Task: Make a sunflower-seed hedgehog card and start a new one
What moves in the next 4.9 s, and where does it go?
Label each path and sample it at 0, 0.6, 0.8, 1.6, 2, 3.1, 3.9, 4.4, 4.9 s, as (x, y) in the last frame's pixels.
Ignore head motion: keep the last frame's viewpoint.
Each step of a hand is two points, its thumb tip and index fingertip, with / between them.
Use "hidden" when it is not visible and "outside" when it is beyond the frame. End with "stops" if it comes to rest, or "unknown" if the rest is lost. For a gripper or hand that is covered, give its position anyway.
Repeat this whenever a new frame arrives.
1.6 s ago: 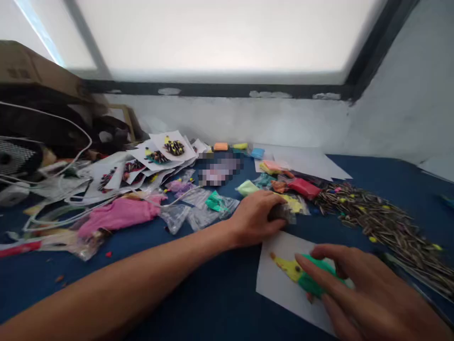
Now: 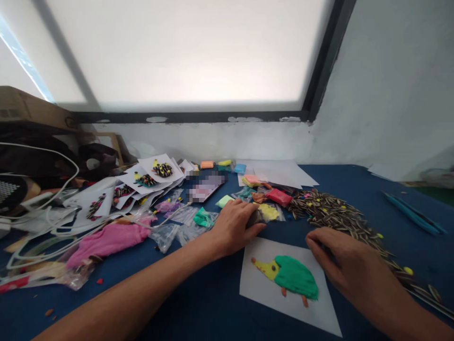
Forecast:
small plastic bag of brown clay: (254, 217) (275, 212) (269, 209) (263, 204) (252, 201) stops
left hand: (263, 227)/(260, 210) (273, 222)/(280, 199) (273, 225)/(283, 200) (256, 238)/(266, 239) (268, 246)/(273, 249) (273, 246)/(278, 250) stops
right hand: (308, 241)/(307, 246) (293, 217)/(294, 242) (282, 213)/(291, 237) (270, 205)/(269, 200) (309, 210)/(307, 216) (312, 218)/(300, 217) (308, 221)/(305, 223) (315, 216)/(311, 218) (313, 228)/(312, 237)

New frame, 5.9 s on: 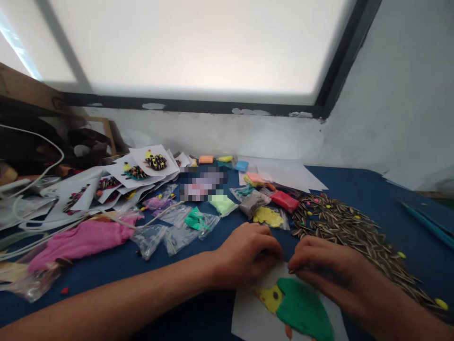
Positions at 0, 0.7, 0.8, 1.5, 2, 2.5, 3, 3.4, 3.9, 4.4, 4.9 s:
striped sunflower seed: (292, 271) (283, 280) (282, 281) (283, 286) (282, 288) (287, 290) stops
striped sunflower seed: hidden hidden hidden hidden hidden hidden hidden (302, 233) (288, 276) (284, 281) (284, 283)
right hand: (300, 267)/(292, 278) (288, 286)/(283, 301) (289, 285)/(283, 301) (292, 288)/(292, 309) (300, 291)/(299, 310) (312, 246)/(305, 247) (305, 234)/(301, 238) (308, 232)/(304, 237) (294, 270)/(298, 285) (290, 276)/(286, 291) (290, 280)/(284, 294)

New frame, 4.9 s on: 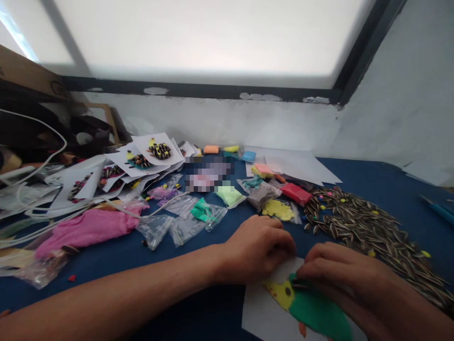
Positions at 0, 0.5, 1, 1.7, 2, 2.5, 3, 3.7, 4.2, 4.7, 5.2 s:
striped sunflower seed: hidden hidden hidden hidden (305, 250) (297, 274) (297, 276) (299, 279) stops
right hand: (305, 278)/(298, 292) (305, 283)/(299, 304) (323, 260)/(302, 260) (311, 226)/(310, 234) (309, 249)/(303, 255) (302, 267)/(297, 282) (305, 272)/(301, 291) (312, 266)/(300, 274) (314, 264)/(304, 269) (328, 227)/(317, 229) (313, 218)/(310, 222)

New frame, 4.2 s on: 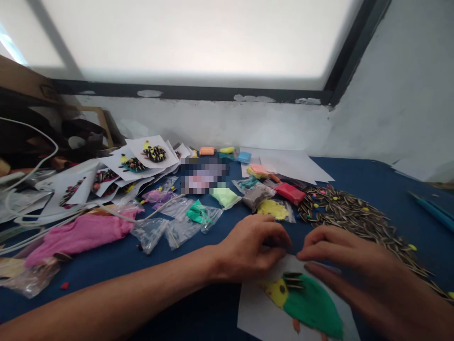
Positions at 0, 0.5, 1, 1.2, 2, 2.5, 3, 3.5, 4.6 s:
striped sunflower seed: hidden hidden hidden hidden (310, 270) (304, 274) (301, 275) (293, 263) (293, 263)
left hand: (280, 252)/(289, 253) (281, 253)/(288, 255) (282, 254)/(288, 255) (282, 255)/(289, 257) (290, 264)/(299, 250) (288, 265)/(296, 252) (288, 266)/(296, 253) (288, 265)/(295, 254) (284, 250)/(283, 257)
right hand: (306, 261)/(297, 266) (320, 225)/(310, 227) (307, 216)/(304, 220) (316, 222)/(310, 226) (319, 272)/(306, 277) (313, 273)/(300, 283) (306, 281)/(302, 289) (327, 255)/(312, 253) (318, 223)/(316, 229)

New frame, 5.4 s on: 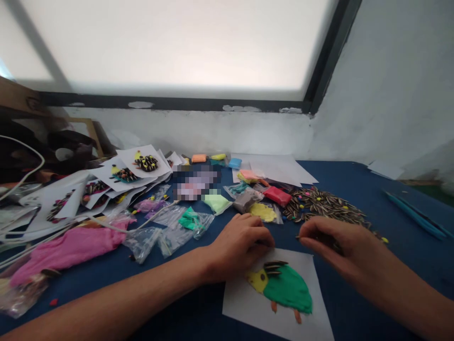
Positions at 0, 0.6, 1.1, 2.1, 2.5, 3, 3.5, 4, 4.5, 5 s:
striped sunflower seed: (298, 237) (285, 264) stops
striped sunflower seed: hidden hidden hidden hidden (308, 230) (294, 267) (301, 244) (302, 250) (287, 269) (283, 269)
right hand: (301, 236)/(301, 243) (295, 258)/(287, 269) (292, 258)/(284, 270) (303, 233)/(298, 237) (309, 227)/(309, 235) (301, 264)/(300, 277) (307, 245)/(298, 247) (302, 249)/(300, 252) (300, 270)/(288, 276) (295, 266)/(286, 278)

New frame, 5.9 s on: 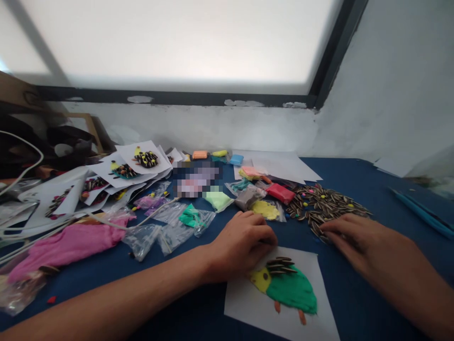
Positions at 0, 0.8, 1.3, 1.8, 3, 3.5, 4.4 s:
striped sunflower seed: hidden (317, 232) (292, 274) (289, 274) stops
striped sunflower seed: hidden hidden hidden hidden hidden (295, 235) (291, 281)
right hand: (325, 229)/(318, 232) (323, 231)/(316, 234) (305, 274)/(297, 286) (298, 272)/(291, 285) (317, 230)/(303, 222) (312, 241)/(294, 238) (300, 279)/(296, 290)

